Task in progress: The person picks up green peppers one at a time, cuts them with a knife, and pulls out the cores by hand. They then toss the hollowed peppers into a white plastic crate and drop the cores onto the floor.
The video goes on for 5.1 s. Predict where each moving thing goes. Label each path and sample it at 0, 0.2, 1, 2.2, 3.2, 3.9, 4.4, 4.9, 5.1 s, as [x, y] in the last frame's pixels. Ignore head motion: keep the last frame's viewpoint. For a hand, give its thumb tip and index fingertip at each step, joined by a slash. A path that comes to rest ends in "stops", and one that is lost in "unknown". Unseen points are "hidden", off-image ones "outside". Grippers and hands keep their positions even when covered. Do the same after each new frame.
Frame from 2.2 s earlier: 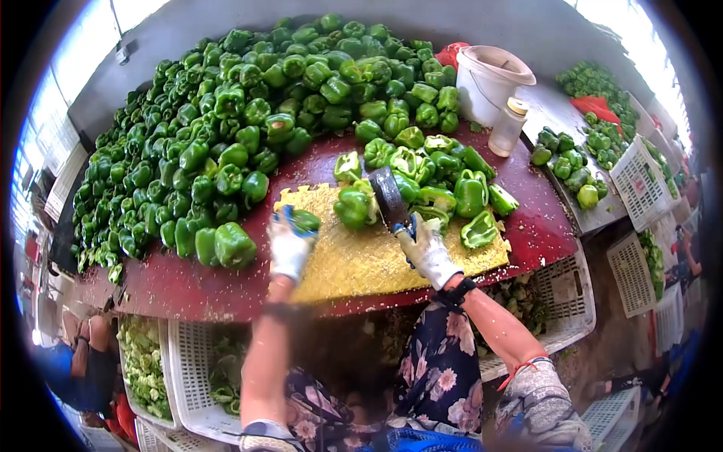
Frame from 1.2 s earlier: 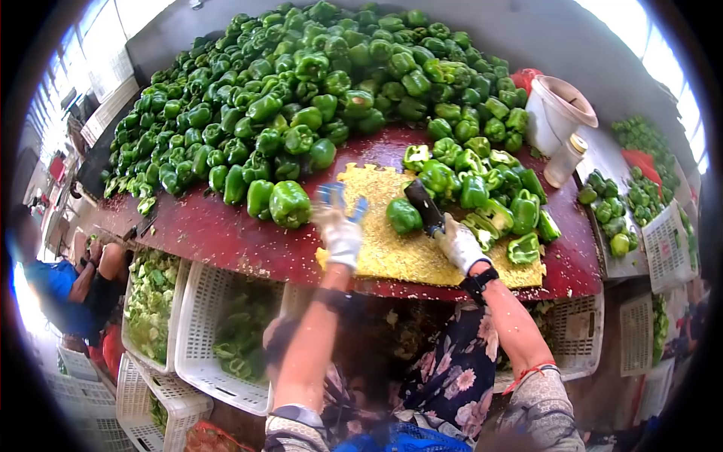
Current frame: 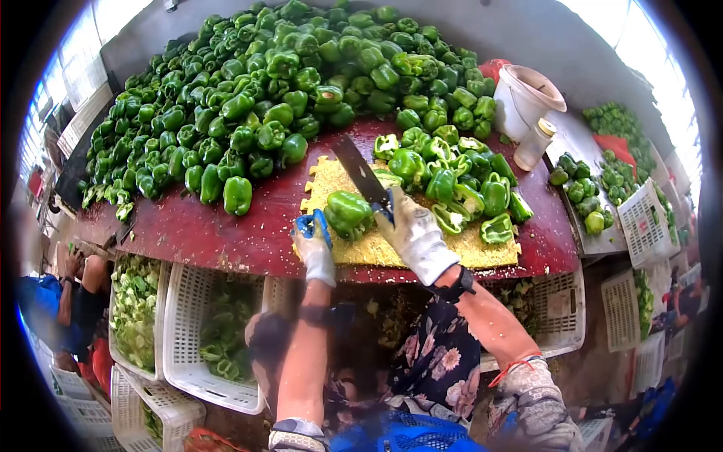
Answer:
cleaver knife: [363, 174] [349, 220] [372, 189] [355, 239] [385, 201] [373, 208] [341, 236] [377, 206] [382, 211]
long green bell pepper: [237, 195] [237, 195] [239, 194] [341, 229] hidden hidden hidden hidden hidden
green bell pepper: hidden hidden hidden hidden [358, 211] [358, 211] [358, 211] [350, 226] [353, 227]
green bell pepper: hidden hidden hidden [232, 172] [269, 160] [339, 229] [337, 246] [364, 198] [367, 195]
left hand: [318, 212]/[309, 214] [329, 216]/[315, 210] [246, 185]/[220, 179] [319, 234]/[310, 234] [290, 168]/[292, 167] [341, 241]/[340, 241] [340, 253]/[338, 258] [356, 240]/[357, 244] [335, 245]/[333, 248]
right hand: [379, 215]/[391, 193] [371, 232]/[371, 221] [384, 207]/[396, 190] [371, 244]/[370, 234] [401, 219]/[409, 205] [389, 236]/[403, 214] [382, 256]/[368, 236] [386, 234]/[400, 219] [393, 241]/[408, 218]

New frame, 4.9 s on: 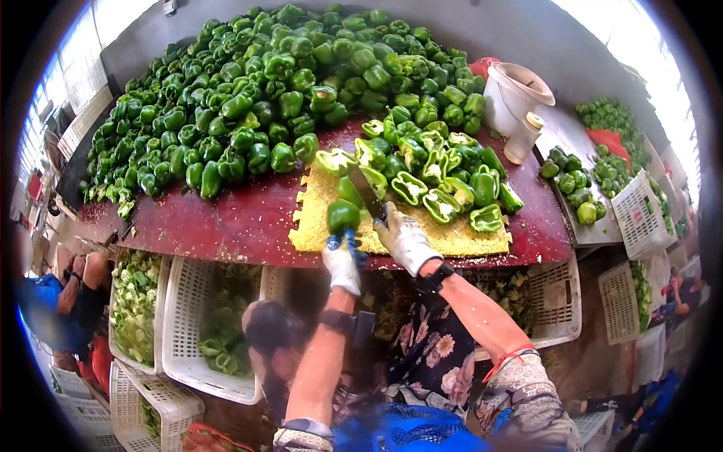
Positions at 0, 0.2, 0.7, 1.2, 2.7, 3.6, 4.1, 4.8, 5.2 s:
cleaver knife: [368, 195] [373, 199] [358, 214] [392, 198] [337, 206] [382, 196] [382, 195] [363, 214] [352, 228]
green bell pepper: [343, 216] [346, 216] [350, 212] [361, 191] hidden hidden hidden hidden hidden
small green bell pepper: [282, 157] [282, 157] [282, 157] [284, 153] [335, 230] [335, 230] [335, 230] [357, 206] [355, 204]
green bell pepper: [306, 147] [306, 147] [306, 147] [306, 147] [306, 147] [303, 142] [293, 159] [327, 236] [341, 239]
left hand: [349, 229]/[350, 232] [329, 234]/[328, 236] [343, 217]/[333, 214] [301, 162]/[278, 135] [334, 242]/[308, 229] [309, 142]/[288, 133] [284, 164]/[284, 151] [337, 246]/[311, 227] [347, 247]/[323, 234]
right hand: [377, 221]/[391, 208] [384, 227]/[398, 206] [373, 232]/[377, 221] [405, 215]/[410, 202] [365, 225]/[367, 214] [399, 214]/[404, 209] [397, 212]/[403, 204] [379, 233]/[386, 223] [374, 252]/[383, 240]

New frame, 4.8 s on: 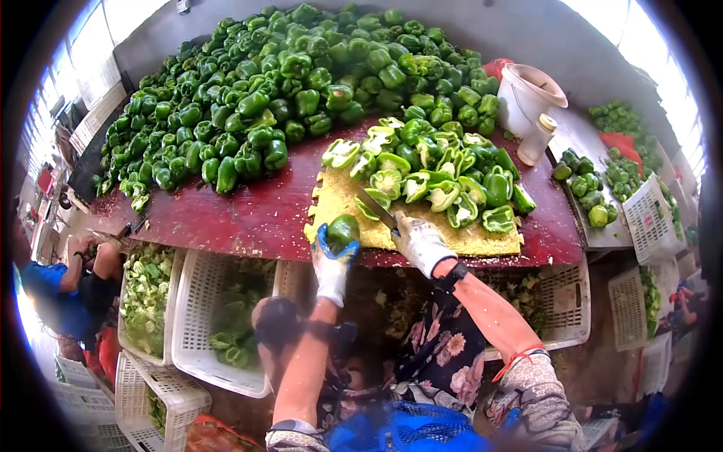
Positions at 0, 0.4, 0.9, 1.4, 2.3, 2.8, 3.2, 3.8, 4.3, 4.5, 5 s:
cleaver knife: [378, 211] [368, 224] [372, 229] [374, 228] [476, 198] [555, 214] [544, 225] stops
green bell pepper: [342, 232] [356, 234] [371, 230] [370, 223] hidden hidden hidden hidden hidden hidden hidden
green pepper half: hidden hidden hidden hidden [411, 210] [408, 203] [431, 225] [424, 243] [392, 254] [386, 257] [500, 301]
left hand: [352, 242]/[327, 223] [362, 243]/[338, 230] [377, 238]/[353, 229] [367, 235]/[353, 230] [391, 198]/[400, 180] [393, 194]/[393, 176] [418, 216]/[412, 213] [419, 251]/[410, 231] [382, 253]/[372, 233] [368, 243]/[365, 240] [488, 292]/[494, 283]
right hand: [394, 230]/[400, 220] [388, 248]/[398, 237] [397, 256]/[403, 244] [397, 241]/[396, 233] [482, 220]/[487, 210] [555, 212]/[551, 219] [499, 219]/[508, 204] [421, 252]/[431, 224] [400, 248]/[406, 231] [404, 246]/[398, 234] [529, 278]/[536, 258]

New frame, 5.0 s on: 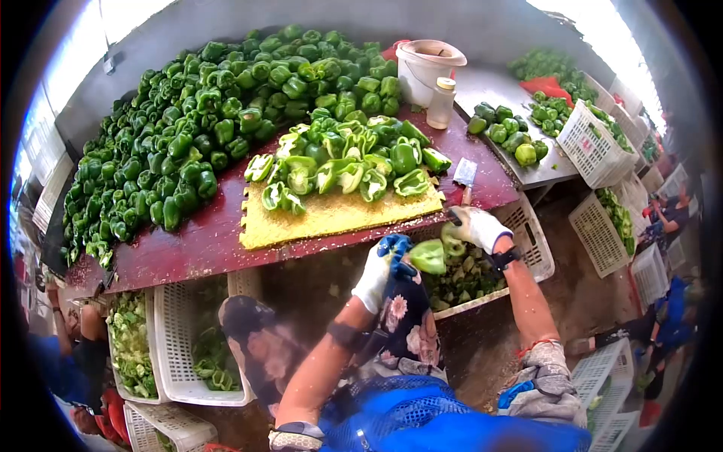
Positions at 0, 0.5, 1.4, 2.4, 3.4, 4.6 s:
green pepper half: [373, 185] [359, 176] [308, 240] [302, 246] [286, 220] hidden
green pepper half: hidden hidden [373, 187] [373, 187] [373, 187] [301, 248]
left hand: [402, 245]/[407, 237] [302, 220]/[308, 219] [319, 237]/[311, 213] [296, 225]/[303, 214] [285, 209]/[277, 192] [297, 235]/[303, 222]
right hand: [449, 225]/[453, 205] [353, 175]/[352, 165] [313, 245]/[312, 224] [319, 246]/[309, 228] [399, 193]/[403, 173] [315, 256]/[298, 235]

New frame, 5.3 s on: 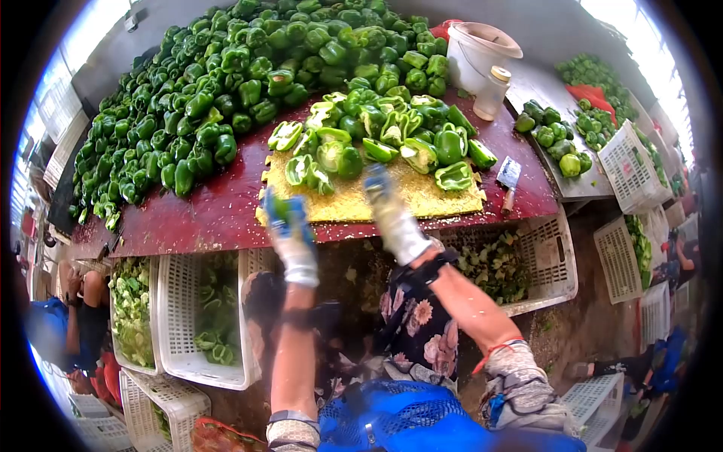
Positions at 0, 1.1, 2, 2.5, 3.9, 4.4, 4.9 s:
green pepper half: [349, 163] [341, 217] [320, 232] [307, 227] hidden hidden hidden
green pepper half: [319, 180] [319, 180] [319, 180] [319, 180] [313, 224] [312, 215] [316, 230]
left hand: [303, 199]/[284, 186] [309, 205]/[335, 195] [313, 220]/[321, 203] [284, 215]/[290, 201] [302, 206]/[308, 195] [300, 207]/[308, 195] [302, 212]/[316, 199]
right hand: [365, 190]/[364, 180] [355, 201]/[342, 182] [329, 243]/[318, 215] [378, 186]/[381, 169] [314, 240]/[306, 198] [323, 237]/[310, 214] [333, 238]/[317, 214]

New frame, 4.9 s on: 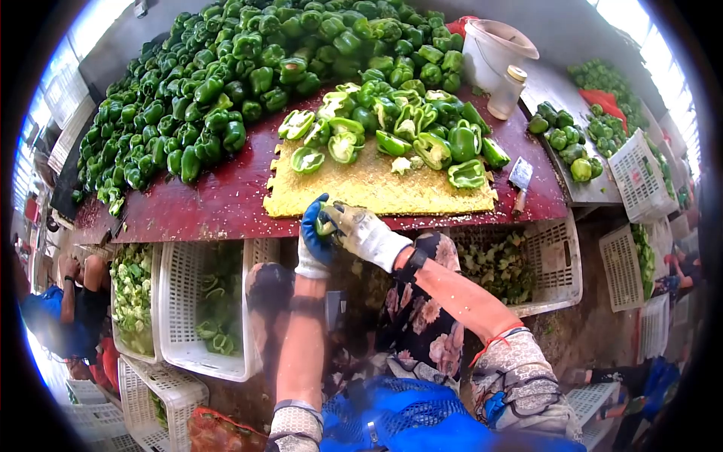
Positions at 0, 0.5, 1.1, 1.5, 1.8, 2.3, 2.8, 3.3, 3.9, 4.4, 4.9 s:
green pepper half: [325, 223] [309, 205] [200, 252] hidden hidden hidden hidden hidden hidden hidden hidden
green pepper half: [343, 147] [343, 147] [341, 147] [338, 192] [341, 202] [332, 212] [325, 211] [318, 218] [332, 189] [220, 226] hidden
green pepper half: [306, 159] [306, 159] [306, 159] [306, 159] [306, 159] [306, 159] [306, 159] [306, 159] [306, 159] [306, 159] [303, 185]
left hand: [312, 203]/[327, 191] [315, 189]/[301, 176] [225, 218]/[241, 208] [335, 182]/[336, 180] [326, 191]/[330, 183] [310, 196]/[323, 191] [314, 199]/[316, 195] [320, 206]/[307, 189] [343, 183]/[321, 164] [190, 225]/[198, 215] [280, 187]/[295, 179]
right hand: [343, 231]/[328, 206] [374, 198]/[369, 174] [356, 148]/[335, 138] [351, 203]/[352, 175] [347, 180]/[356, 173] [333, 201]/[334, 196] [328, 224]/[322, 187] [317, 229]/[320, 194] [356, 178]/[370, 152] [325, 163]/[338, 142] [316, 195]/[310, 173]

